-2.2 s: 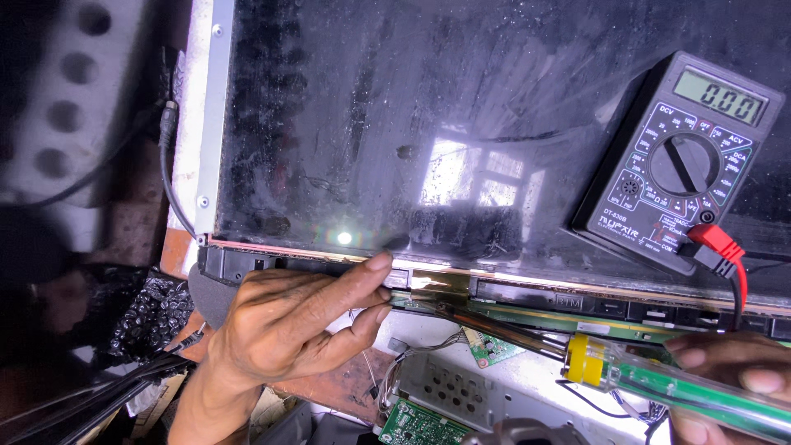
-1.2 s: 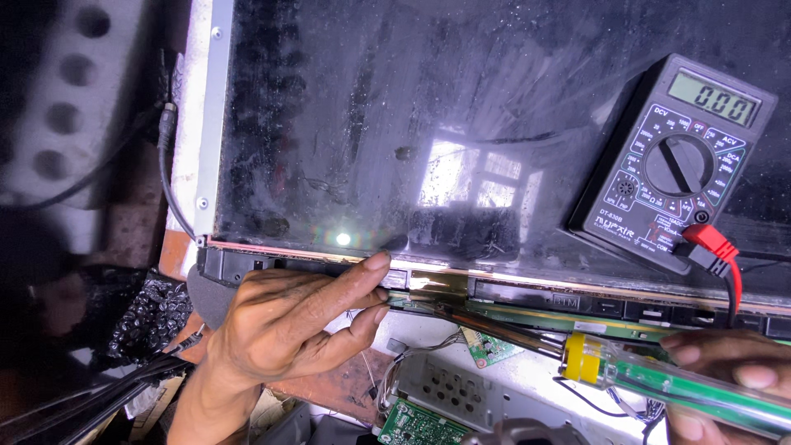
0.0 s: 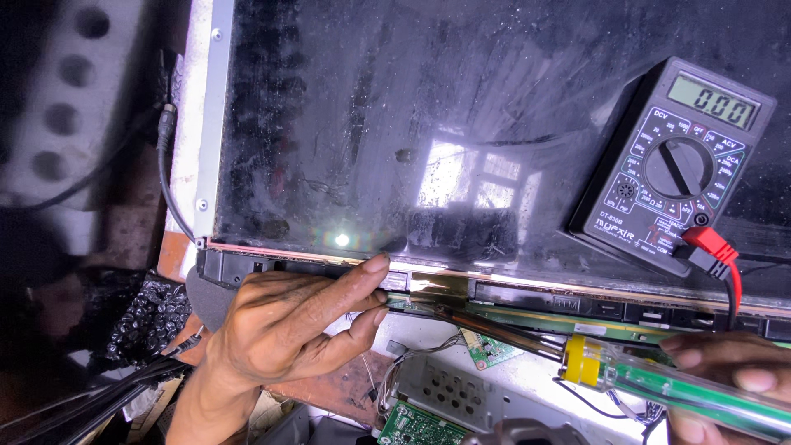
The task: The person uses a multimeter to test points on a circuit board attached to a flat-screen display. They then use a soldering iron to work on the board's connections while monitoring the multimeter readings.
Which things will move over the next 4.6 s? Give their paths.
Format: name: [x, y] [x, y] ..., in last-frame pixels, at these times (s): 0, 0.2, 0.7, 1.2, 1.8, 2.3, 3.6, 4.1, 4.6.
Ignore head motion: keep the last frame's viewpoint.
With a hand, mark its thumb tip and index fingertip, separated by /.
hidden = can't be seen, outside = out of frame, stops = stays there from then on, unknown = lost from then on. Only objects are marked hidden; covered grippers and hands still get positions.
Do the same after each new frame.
soldering iron with clear green handle and yellow collar: [582, 360] [585, 361] [583, 359] [582, 359] [581, 360] [582, 361] [607, 369] [599, 364] [601, 357]
right hand: [675, 395]/[745, 380] [676, 395]/[746, 376] [674, 390]/[740, 378] [676, 416]/[753, 380] [675, 405]/[748, 381] [676, 395]/[745, 380] [710, 371]/[767, 375] [699, 405]/[764, 379] [709, 400]/[764, 372]

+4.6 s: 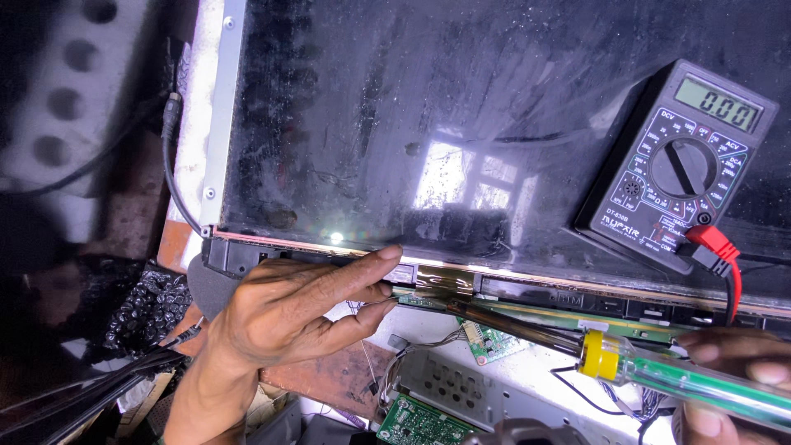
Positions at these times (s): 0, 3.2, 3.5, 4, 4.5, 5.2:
soldering iron with clear green handle and yellow collar: [599, 355] hidden hidden hidden outside [722, 374]
long narrow green circuit board: [572, 320] [655, 291] [655, 291] [655, 291] [655, 291] [595, 324]
left hand: [390, 296]/[382, 261] [445, 118]/[468, 78] [439, 126]/[437, 102] [377, 146]/[359, 155] [421, 441]/[473, 436] [412, 340]/[392, 306]
right hand: [705, 397]/[759, 371] outside unknown

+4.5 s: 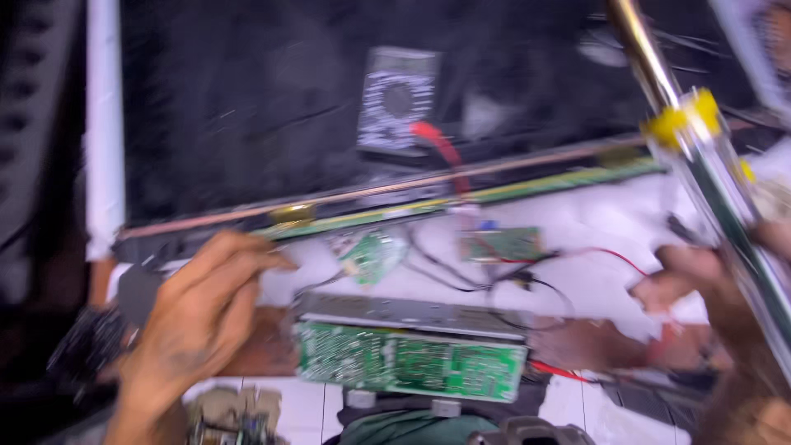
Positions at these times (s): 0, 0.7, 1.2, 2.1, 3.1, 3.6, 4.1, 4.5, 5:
soldering iron with clear green handle and yellow collar: [687, 129] [502, 226] [491, 245] [475, 275] [447, 267] [431, 255] [426, 252] stops
long narrow green circuit board: [457, 200] [435, 234] [429, 243] [426, 237] stops
left hand: [248, 277]/[290, 272] [264, 251]/[245, 232] [263, 242]/[245, 232] [262, 232]/[260, 223] stops
right hand: [690, 264]/[701, 254] [530, 304]/[530, 242] unknown

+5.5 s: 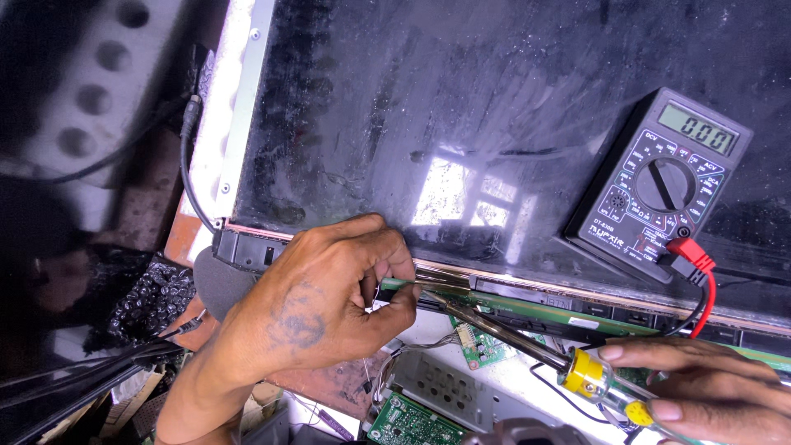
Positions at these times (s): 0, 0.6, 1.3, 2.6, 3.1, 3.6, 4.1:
soldering iron with clear green handle and yellow collar: [586, 373] [602, 378] [590, 377] [592, 376] [605, 383] stops
left hand: [409, 301]/[407, 292] [408, 300]/[406, 292] [407, 300]/[407, 293] [411, 302]/[406, 292] [393, 296]/[405, 299] [393, 295]/[399, 301] [409, 309]/[403, 293]
right hand: [675, 440]/[659, 412] outside/[676, 412] [675, 444]/[660, 413] [688, 444]/[668, 411] outside/[682, 416] outside/[681, 415] [701, 436]/[679, 410]

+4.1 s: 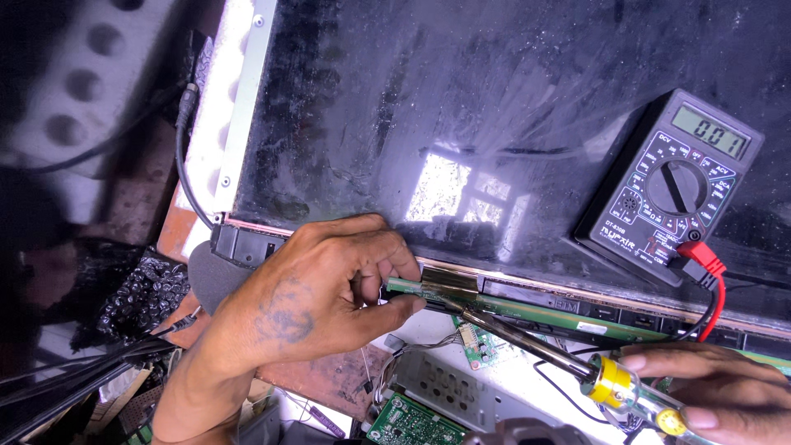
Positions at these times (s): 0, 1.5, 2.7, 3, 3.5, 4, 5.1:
soldering iron with clear green handle and yellow collar: [612, 383] [597, 382] [661, 390] [638, 386] [621, 378] [627, 380] [610, 381]
right hand: [704, 437]/[683, 412] outside/[682, 422] outside/[740, 413] outside/[709, 407] outside/[694, 391] outside/[698, 394] outside/[682, 396]

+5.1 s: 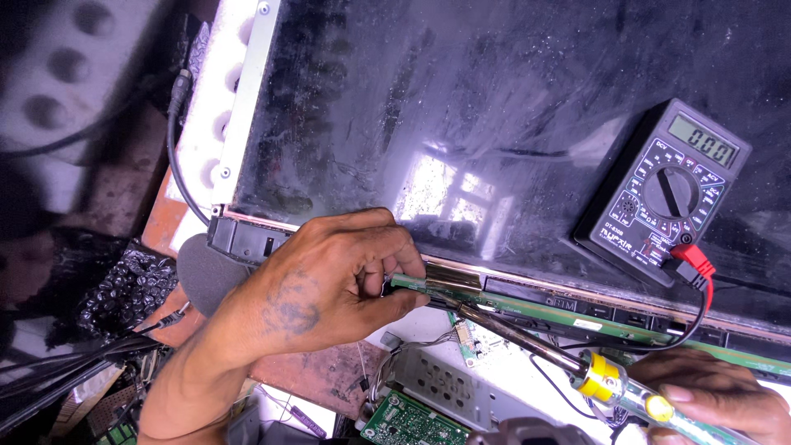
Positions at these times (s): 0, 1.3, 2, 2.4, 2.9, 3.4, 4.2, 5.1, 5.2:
soldering iron with clear green handle and yellow collar: [601, 377] [612, 382] [619, 386] [600, 385] [596, 382] stops
left hand: [420, 302]/[417, 285] [418, 300]/[413, 288] [399, 283]/[408, 295] [413, 302]/[412, 289] stops
right hand: outside/[669, 391] outside/[676, 400] [670, 440]/[668, 409] outside/[667, 402] [640, 444]/[660, 398] stops

